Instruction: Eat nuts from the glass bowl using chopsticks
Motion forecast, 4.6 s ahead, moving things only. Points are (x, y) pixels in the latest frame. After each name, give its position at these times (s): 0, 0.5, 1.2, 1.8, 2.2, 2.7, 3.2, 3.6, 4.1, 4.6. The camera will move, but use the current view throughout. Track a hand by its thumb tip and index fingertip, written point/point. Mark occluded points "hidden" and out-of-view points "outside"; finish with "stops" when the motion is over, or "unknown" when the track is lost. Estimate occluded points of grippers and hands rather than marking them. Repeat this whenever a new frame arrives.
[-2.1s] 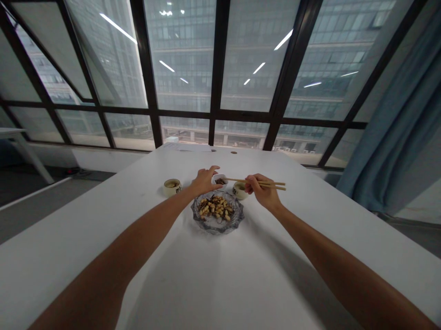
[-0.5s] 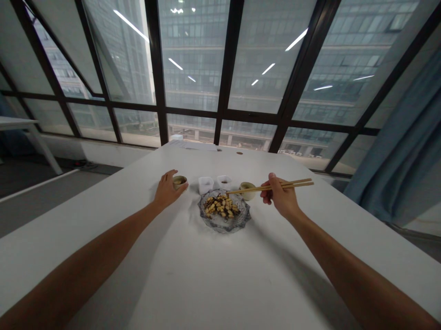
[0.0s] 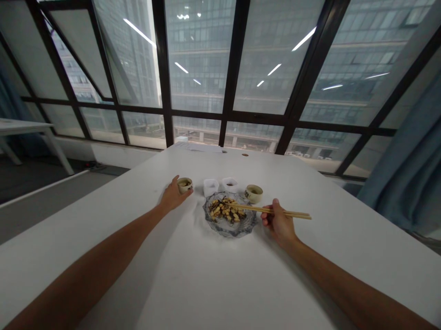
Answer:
pair of wooden chopsticks: (271, 211) (276, 212) (275, 216) (274, 207) (274, 208) (274, 206) (281, 197) (282, 189) (278, 196) (268, 201)
left hand: (192, 190)/(179, 176) (191, 190)/(181, 179) (193, 195)/(187, 178) (190, 189)/(179, 178) (208, 187)/(211, 175) (219, 186)/(214, 173) (231, 192)/(234, 173) (229, 190)/(227, 177) (213, 187)/(212, 176) (191, 177)/(189, 172)
right hand: (275, 196)/(266, 209) (278, 197)/(267, 208) (273, 202)/(262, 212) (283, 192)/(269, 205) (284, 194)/(269, 205) (285, 193)/(269, 203) (285, 187)/(272, 194) (279, 174)/(270, 188) (270, 183)/(263, 196) (250, 194)/(254, 205)

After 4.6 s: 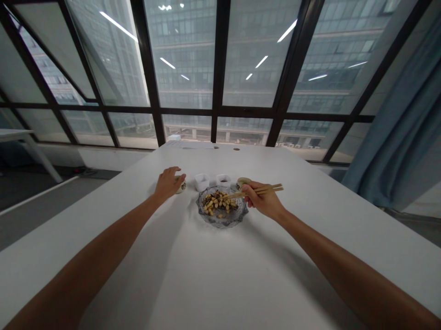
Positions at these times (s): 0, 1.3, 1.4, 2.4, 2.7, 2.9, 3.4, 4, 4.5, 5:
pair of wooden chopsticks: (256, 192) (265, 198) (263, 201) (263, 200) (261, 199) (264, 196) (291, 180) (288, 183) (281, 187) (270, 191)
left hand: (184, 175)/(181, 170) (184, 187)/(175, 179) (184, 187)/(175, 179) (184, 188)/(174, 178) (184, 184)/(172, 173) (193, 181)/(189, 169) (245, 190)/(240, 176) (246, 196)/(246, 180) (239, 186)/(237, 174) (196, 180)/(196, 177)
right hand: (239, 186)/(243, 196) (264, 186)/(256, 196) (259, 189)/(252, 198) (263, 187)/(254, 197) (262, 187)/(253, 197) (263, 184)/(254, 193) (299, 168)/(287, 178) (288, 171)/(280, 182) (274, 170)/(269, 189) (255, 181)/(254, 196)

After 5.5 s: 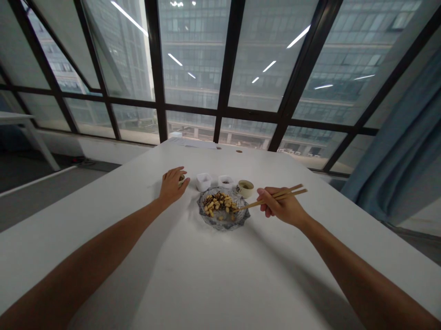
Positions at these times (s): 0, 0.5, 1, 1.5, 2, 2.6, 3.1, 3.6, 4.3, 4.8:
pair of wooden chopsticks: (271, 199) (262, 201) (262, 203) (263, 203) (263, 202) (267, 206) (267, 201) (273, 195) (256, 193) (264, 196)
left hand: (187, 179)/(187, 174) (186, 182)/(175, 169) (186, 183)/(175, 172) (187, 187)/(180, 172) (184, 181)/(171, 171) (205, 185)/(208, 169) (208, 181)/(204, 168) (227, 186)/(228, 171) (208, 178)/(208, 173) (186, 178)/(185, 173)
right hand: (257, 189)/(259, 204) (265, 186)/(260, 199) (264, 189)/(259, 201) (268, 187)/(259, 201) (269, 188)/(262, 201) (268, 193)/(257, 202) (275, 189)/(262, 199) (273, 184)/(263, 190) (244, 186)/(247, 198) (242, 196)/(249, 205)

